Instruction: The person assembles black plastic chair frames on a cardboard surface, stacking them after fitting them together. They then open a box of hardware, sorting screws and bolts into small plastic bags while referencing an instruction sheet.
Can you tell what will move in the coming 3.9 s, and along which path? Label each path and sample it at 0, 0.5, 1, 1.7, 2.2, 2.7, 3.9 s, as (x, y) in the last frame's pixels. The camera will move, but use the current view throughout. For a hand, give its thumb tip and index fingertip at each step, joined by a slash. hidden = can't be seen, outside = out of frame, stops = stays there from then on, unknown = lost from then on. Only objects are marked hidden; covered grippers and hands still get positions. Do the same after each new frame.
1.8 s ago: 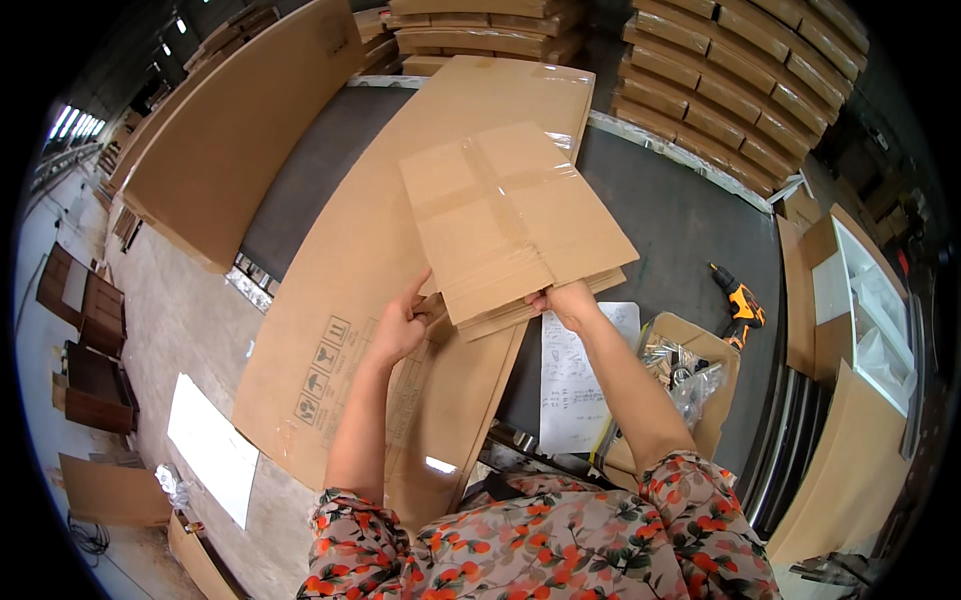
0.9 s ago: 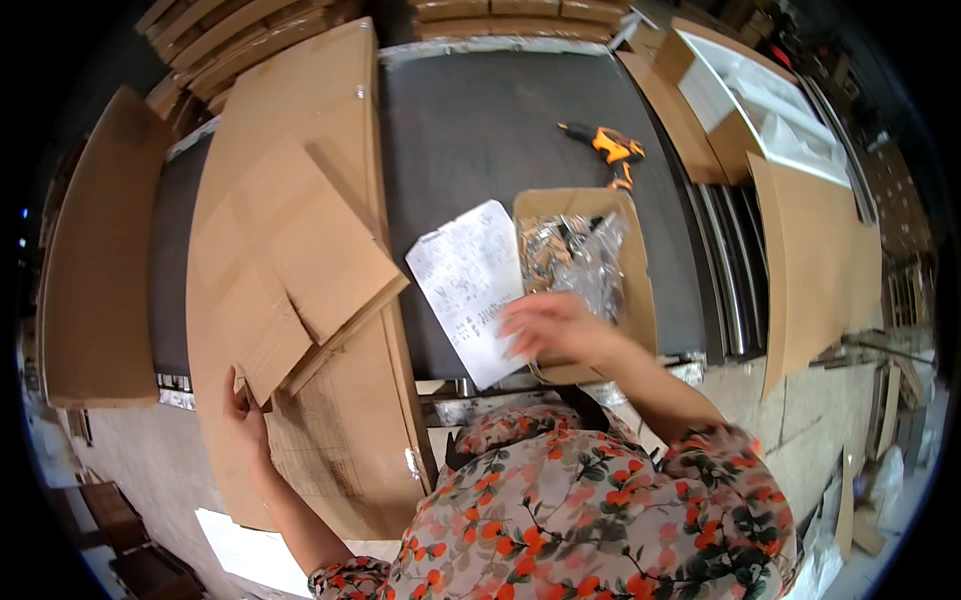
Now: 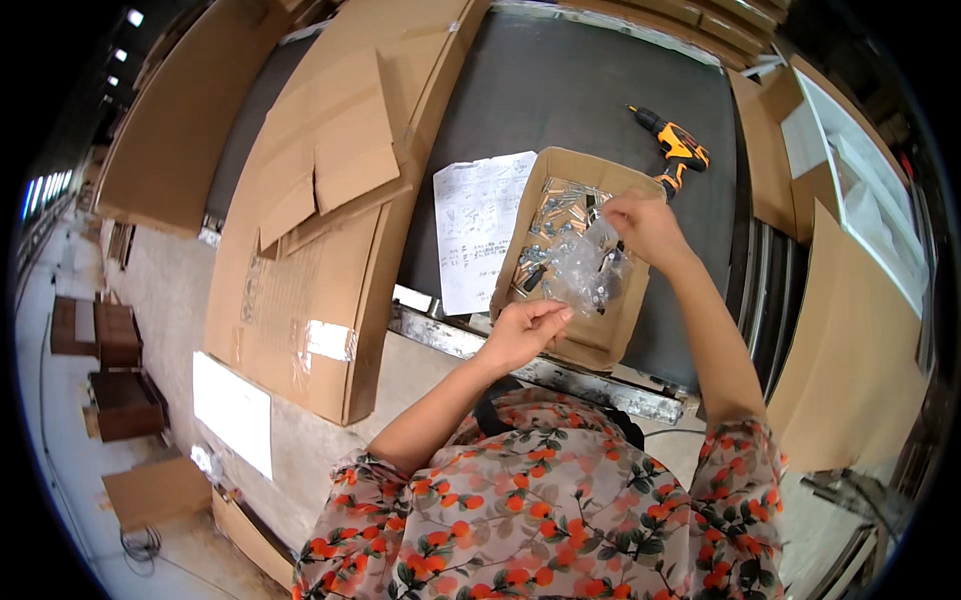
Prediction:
open cardboard box of hardware: (578, 258) (578, 258) (600, 255) (635, 279) stops
clear plastic bag with metal parts: (586, 262) (580, 269) (626, 258) (624, 284) (616, 319) (650, 310) (624, 296)
left hand: (561, 312)/(566, 309) (528, 267)/(530, 254) (541, 286)/(535, 243) (578, 314)/(565, 265) (528, 268)/(529, 257) (544, 268)/(547, 259) (609, 285)/(620, 271)
right hand: (620, 216)/(612, 213) (628, 289)/(616, 281) (660, 272)/(666, 258) (603, 322)/(609, 303) (637, 332)/(638, 308) (672, 302)/(668, 293) (656, 291)/(658, 269)

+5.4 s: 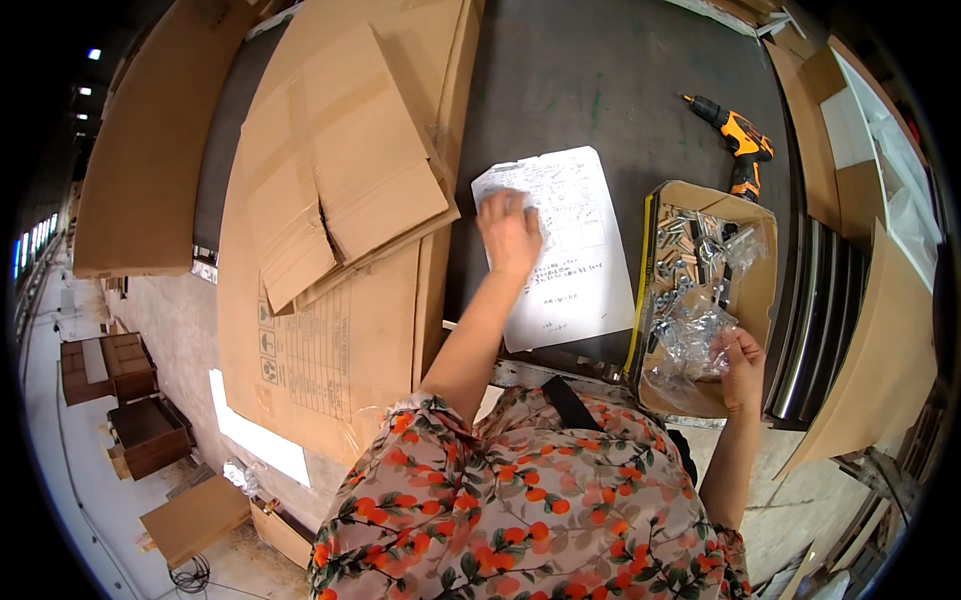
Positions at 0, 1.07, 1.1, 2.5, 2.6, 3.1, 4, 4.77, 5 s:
clear plastic bag with metal parts: (700, 333) (695, 340) (695, 340) (693, 334) (694, 335) (692, 335) (693, 336) (717, 334) (728, 333)
left hand: (542, 214)/(521, 194) (546, 226)/(508, 200) (546, 224)/(508, 200) (554, 238)/(522, 191) (555, 239)/(525, 193) (551, 248)/(527, 197) unknown
right hand: (728, 331)/(719, 335) (719, 338)/(710, 339) (719, 338)/(710, 338) (715, 328)/(708, 331) (715, 328)/(708, 331) (713, 329)/(709, 332) (715, 326)/(708, 329) (737, 345)/(735, 337) (748, 348)/(746, 337)

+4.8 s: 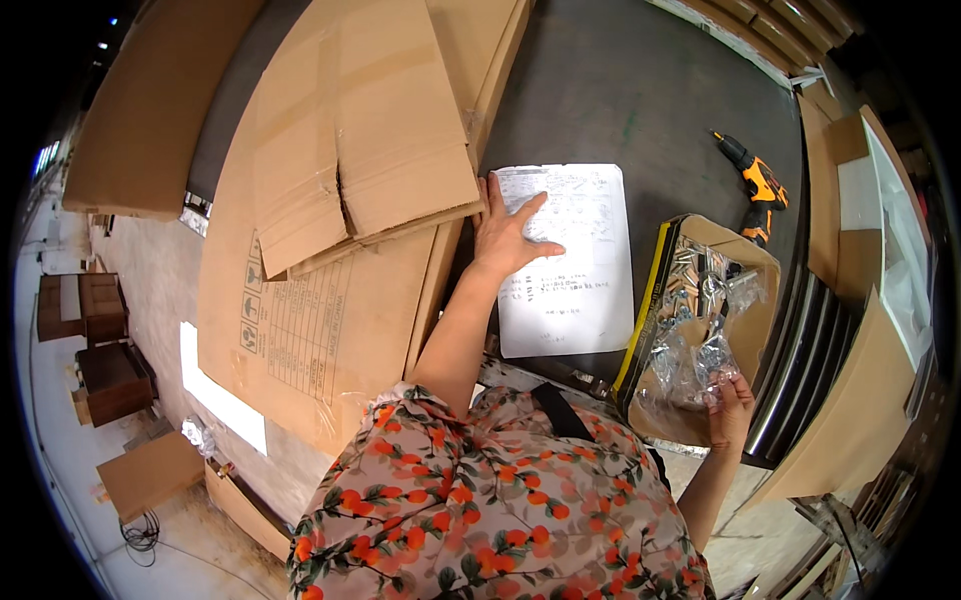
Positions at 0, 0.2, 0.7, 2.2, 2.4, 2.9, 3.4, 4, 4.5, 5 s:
clear plastic bag with metal parts: (706, 364) (717, 366) (731, 355) hidden hidden hidden (706, 380) stops
small clear plastic bag: hidden hidden (690, 384) (685, 396) (683, 397) (705, 378) (681, 384) (675, 398) (669, 366) (660, 328)
left hand: (559, 254)/(543, 197) (561, 249)/(549, 200) (670, 337)/(676, 319) (675, 392)/(722, 339) (663, 394)/(717, 338) (681, 386)/(699, 321) (651, 424)/(709, 362) (657, 412)/(693, 354) (651, 387)/(677, 331) (654, 352)/(645, 306)
right hand: (723, 378)/(722, 370) (733, 384)/(733, 373) (749, 366)/(747, 355) (693, 383)/(696, 356) (682, 384)/(683, 355) (714, 381)/(718, 363) (679, 398)/(677, 378) (649, 389)/(668, 356) (652, 363)/(667, 330) (713, 314)/(712, 304)

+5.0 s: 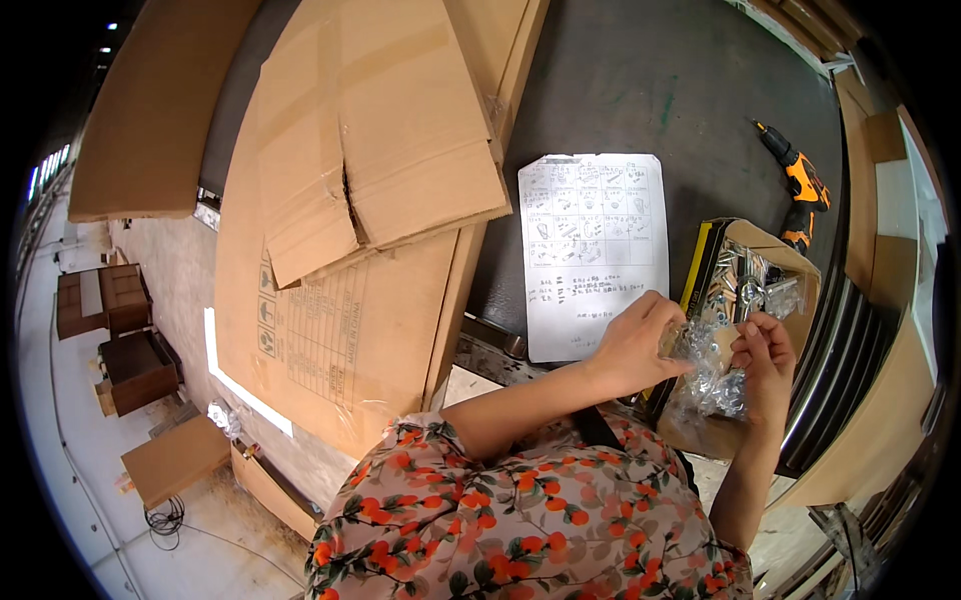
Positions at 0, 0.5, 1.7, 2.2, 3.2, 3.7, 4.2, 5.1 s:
small clear plastic bag: (694, 342) (672, 337) (582, 244) (579, 240) stops
left hand: (685, 367)/(679, 319) (673, 368)/(660, 313) (599, 277)/(569, 240) (595, 274)/(564, 240) (590, 274)/(560, 242) stops
right hand: (749, 329)/(749, 316) (705, 331)/(713, 315) (708, 349)/(718, 330) (713, 362)/(718, 348) (743, 351)/(745, 341) (727, 334)/(724, 323) (716, 325)/(719, 313) (709, 296)/(715, 292)

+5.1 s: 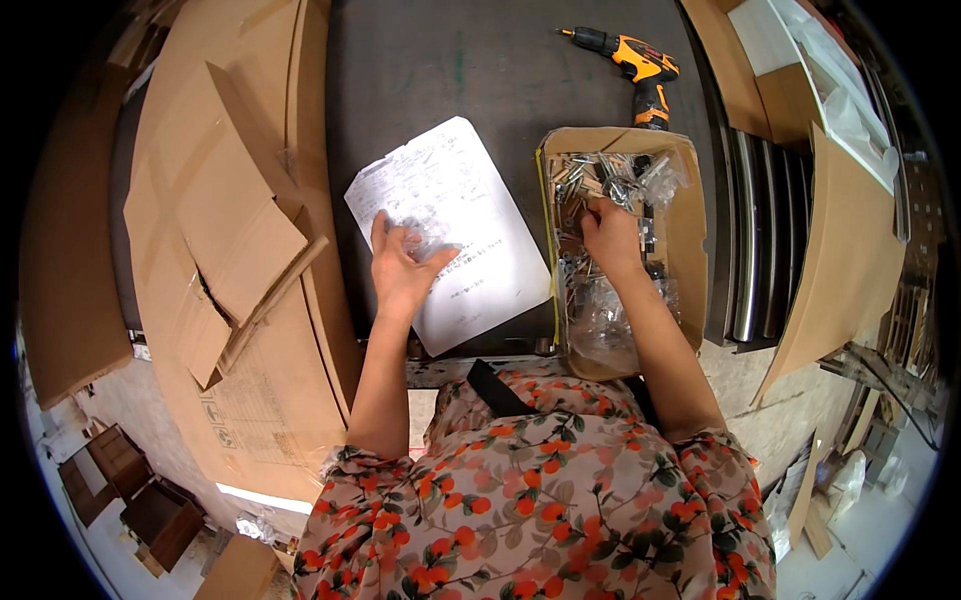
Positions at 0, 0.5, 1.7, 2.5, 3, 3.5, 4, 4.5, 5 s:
small clear plastic bag: (422, 228) (416, 259) stops
handful of metal screws: (590, 207) (605, 223) (588, 189) (597, 180) (603, 184) (609, 188) (616, 193) (577, 173) (634, 214)
left hand: (453, 255)/(413, 243) (387, 246)/(437, 228) (437, 254)/(438, 241) (434, 250)/(438, 239) stops
right hand: (587, 216)/(593, 210) (608, 220)/(597, 211) (591, 194)/(597, 193) (593, 188)/(590, 199) (569, 198)/(583, 192) (584, 207)/(584, 206) (620, 178)/(607, 190) (580, 195)/(585, 184) (630, 185)/(621, 194)

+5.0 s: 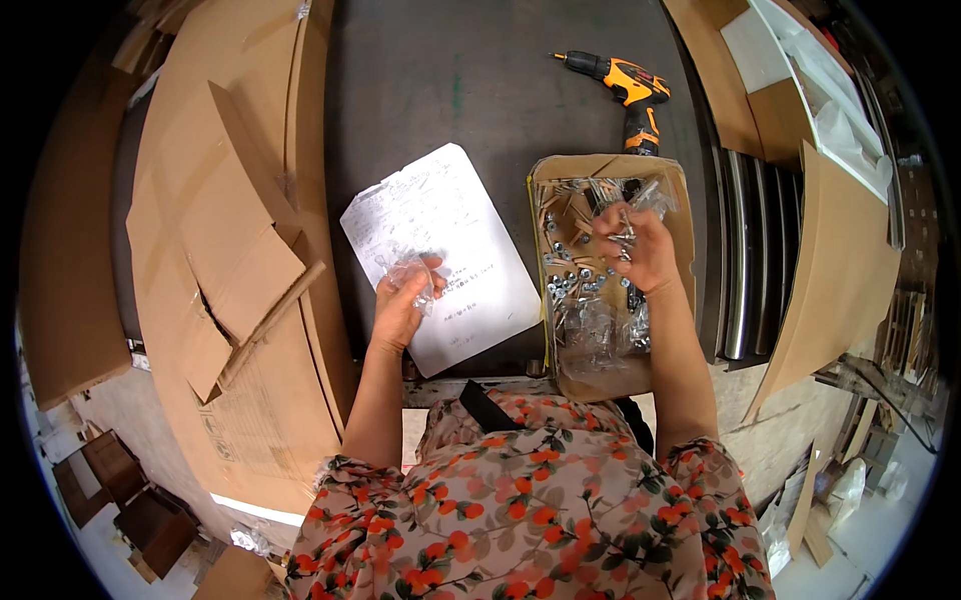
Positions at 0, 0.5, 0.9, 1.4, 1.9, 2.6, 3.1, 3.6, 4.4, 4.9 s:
small clear plastic bag: (411, 279) (425, 276) (437, 281) (441, 283) (474, 274) (530, 292) (537, 289) (531, 288) (441, 277) (439, 272)
handful of metal screws: (623, 238) hidden hidden hidden (574, 206) (549, 282) (545, 292) (532, 294) (434, 283) (432, 277)
left hand: (425, 273)/(433, 264) (450, 282)/(440, 264) (467, 293)/(451, 275) (471, 294)/(452, 281) (520, 306)/(476, 259) (551, 310)/(513, 267) (559, 313)/(519, 271) (562, 314)/(521, 277) (471, 289)/(449, 271) (470, 282)/(446, 266)
right hand: (620, 210)/(611, 219) (560, 196)/(559, 195) (550, 194)/(548, 190) (553, 203)/(551, 200) (587, 200)/(582, 202) (564, 213)/(544, 251) (580, 226)/(548, 250) (582, 238)/(535, 244) (592, 295)/(592, 278) (602, 313)/(599, 300)

